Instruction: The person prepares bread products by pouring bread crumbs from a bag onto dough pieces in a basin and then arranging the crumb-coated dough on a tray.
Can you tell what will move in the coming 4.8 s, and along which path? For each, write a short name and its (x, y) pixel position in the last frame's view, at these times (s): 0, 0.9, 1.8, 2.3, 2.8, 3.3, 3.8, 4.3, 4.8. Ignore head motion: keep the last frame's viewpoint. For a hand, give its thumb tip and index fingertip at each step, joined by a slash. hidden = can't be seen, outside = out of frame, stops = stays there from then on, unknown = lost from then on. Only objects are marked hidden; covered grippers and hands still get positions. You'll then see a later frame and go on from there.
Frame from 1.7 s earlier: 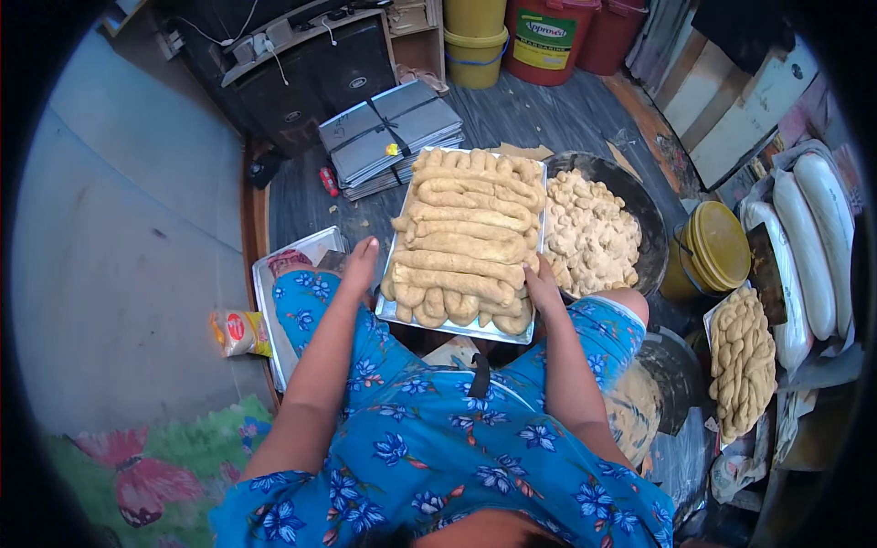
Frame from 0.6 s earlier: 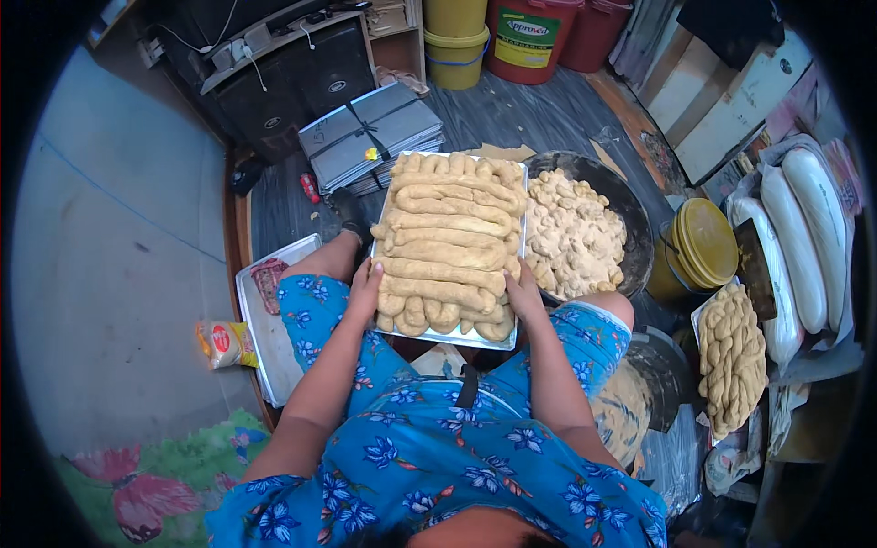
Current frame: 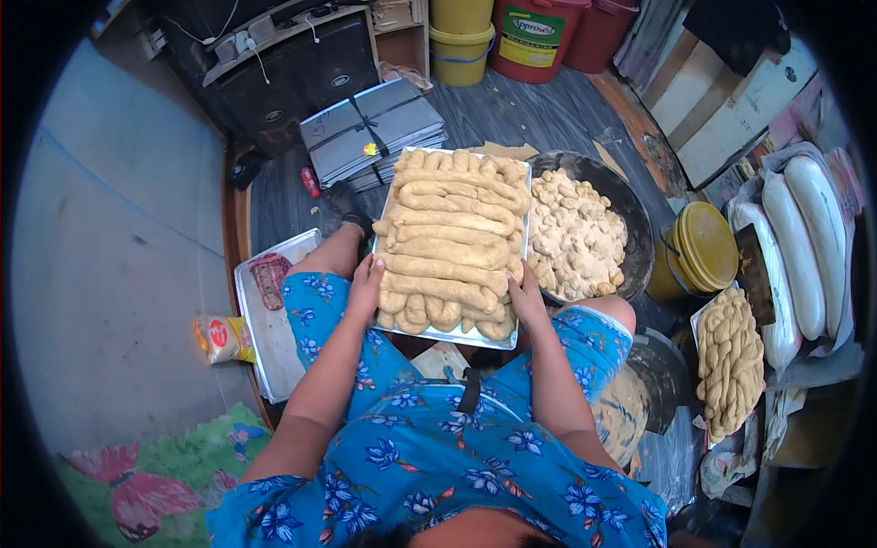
left hand: (379, 258)/(374, 253) (377, 256)/(377, 248) (363, 282)/(390, 287) (367, 282)/(390, 289) (364, 279)/(391, 286) (366, 266)/(386, 271) (370, 264)/(374, 261) (372, 263)/(393, 266) (360, 281)/(379, 286)

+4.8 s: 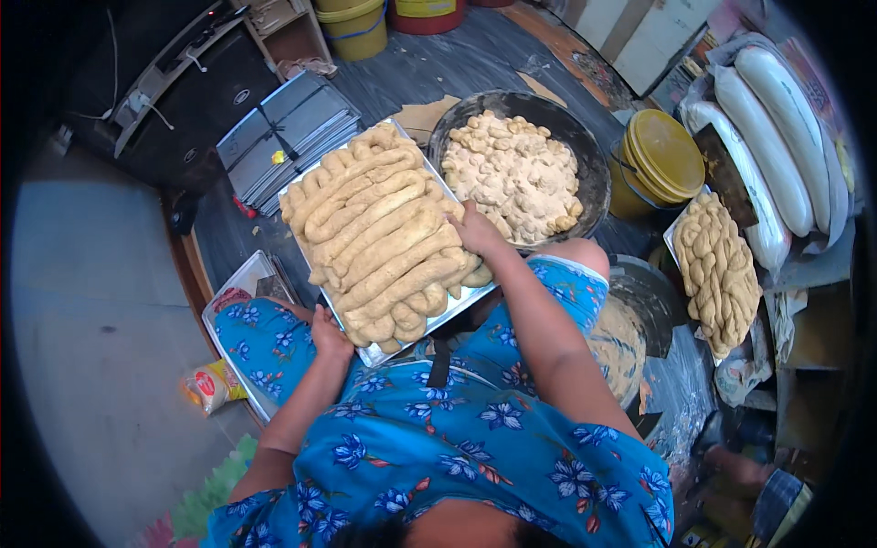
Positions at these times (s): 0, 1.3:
left hand: (317, 300)/(337, 298) (274, 198)/(268, 199)
right hand: (441, 211)/(466, 208) (461, 289)/(454, 290)

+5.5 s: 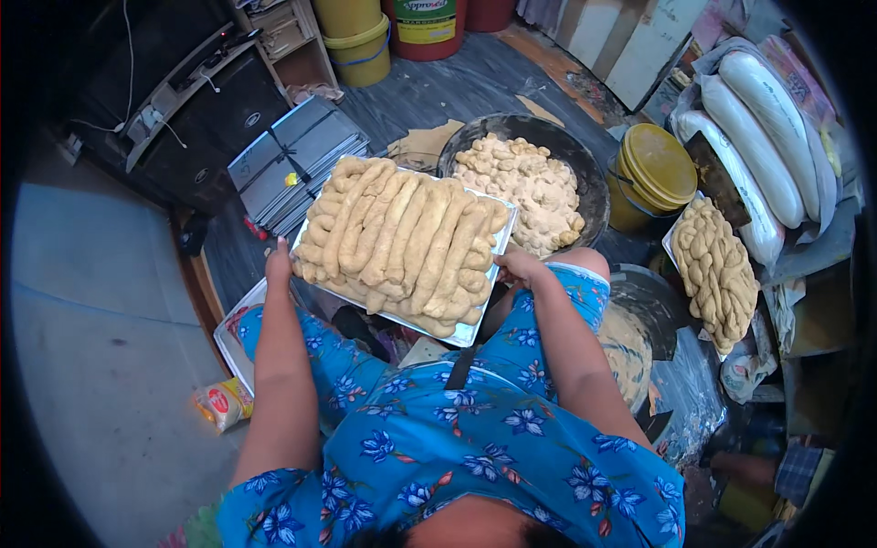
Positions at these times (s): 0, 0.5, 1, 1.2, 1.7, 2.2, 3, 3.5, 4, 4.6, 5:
left hand: (279, 232)/(285, 249) (291, 248)/(282, 245) (326, 237)/(316, 220) (323, 234)/(316, 218) unknown
right hand: (492, 255)/(489, 256) (489, 251)/(485, 243) (479, 248)/(478, 248) (478, 251)/(480, 251) (481, 258)/(491, 244) (616, 228)/(630, 229) (704, 275)/(732, 276) (700, 275)/(729, 275) (630, 269)/(648, 252) (434, 285)/(440, 243) (440, 285)/(453, 241)

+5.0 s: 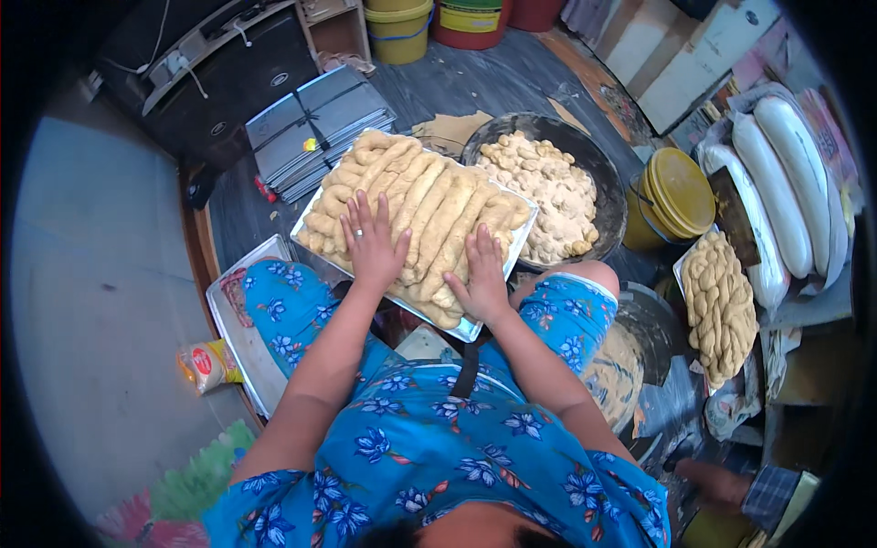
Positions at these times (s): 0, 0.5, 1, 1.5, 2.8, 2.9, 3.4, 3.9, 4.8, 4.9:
left hand: (405, 224)/(382, 194) (408, 228)/(392, 198) (409, 229)/(391, 200) (409, 229)/(392, 201) (407, 231)/(391, 202) (407, 231)/(391, 203) (406, 232)/(391, 202) (569, 331)/(588, 275) (487, 194)/(471, 145) (467, 199)/(449, 156)
right hand: (446, 272)/(467, 229) (448, 272)/(459, 233) (450, 273)/(459, 234) (450, 273)/(460, 234) (449, 274)/(459, 235) (449, 274)/(459, 235) (449, 275)/(464, 231) (681, 262)/(686, 268) (495, 221)/(534, 173) (476, 225)/(510, 178)

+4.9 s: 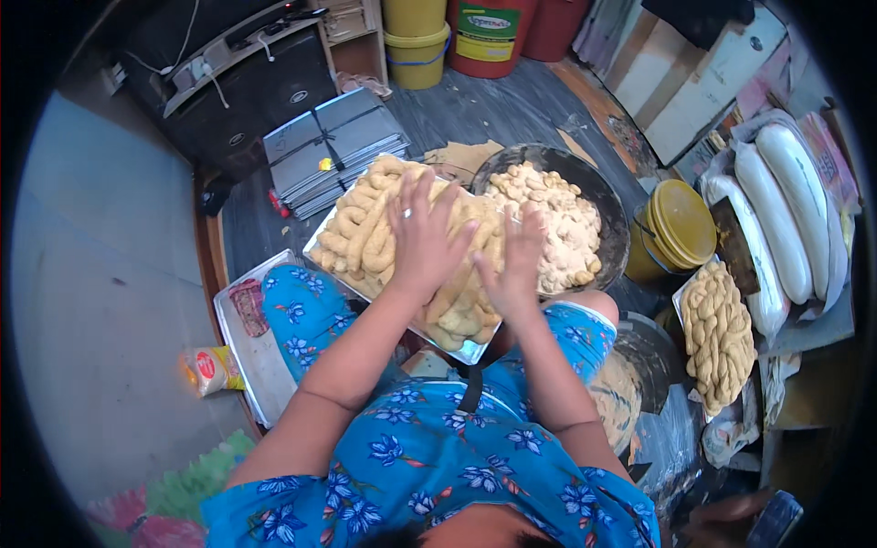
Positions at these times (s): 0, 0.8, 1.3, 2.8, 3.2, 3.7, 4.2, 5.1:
left hand: (471, 226)/(456, 185) (421, 252)/(407, 224) (422, 252)/(408, 225) (393, 194)/(393, 183) (415, 206)/(409, 202) (416, 212)/(410, 204) (415, 231)/(415, 221) (409, 222)/(411, 208)
right hand: (479, 252)/(513, 207) (443, 272)/(450, 239) (446, 272)/(451, 241) (442, 201)/(442, 187) (436, 226)/(435, 221) (431, 239)/(428, 236) (464, 166)/(468, 165) (459, 168)/(464, 169)

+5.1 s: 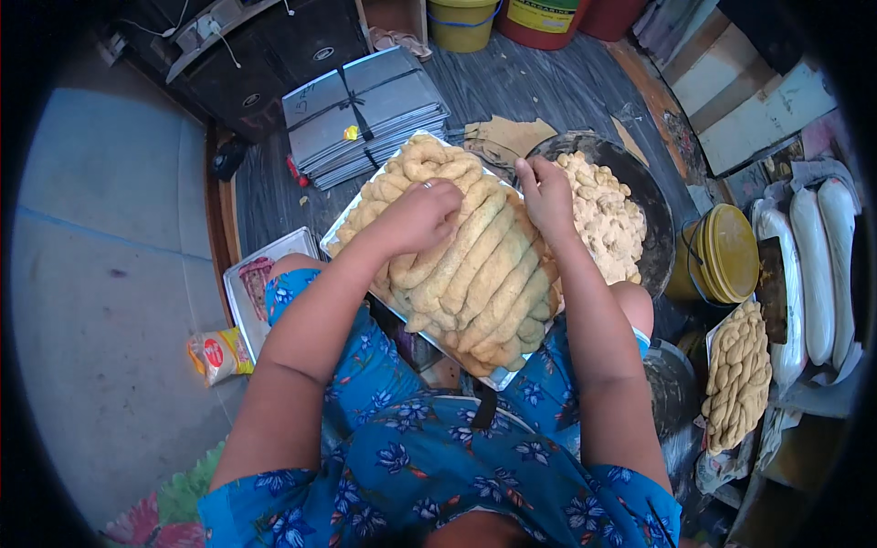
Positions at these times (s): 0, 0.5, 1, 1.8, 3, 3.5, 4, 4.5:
metal tray of long crumb-coated dough logs: (454, 255) (454, 255) (454, 255) (454, 255) (454, 255) (454, 255) (464, 256) (486, 250)
left hand: (453, 226)/(456, 208) (405, 205)/(405, 185) (417, 219)/(414, 191) (419, 223)/(417, 193) (425, 225)/(419, 195) (419, 206)/(413, 177) (375, 162)/(383, 183) (370, 168)/(380, 182)
right hand: (518, 167)/(523, 168) (500, 193)/(504, 179) (492, 204)/(496, 193) (492, 203)/(496, 191) (492, 202)/(496, 189) (494, 204)/(500, 186) (576, 277)/(553, 268) (580, 285)/(578, 272)

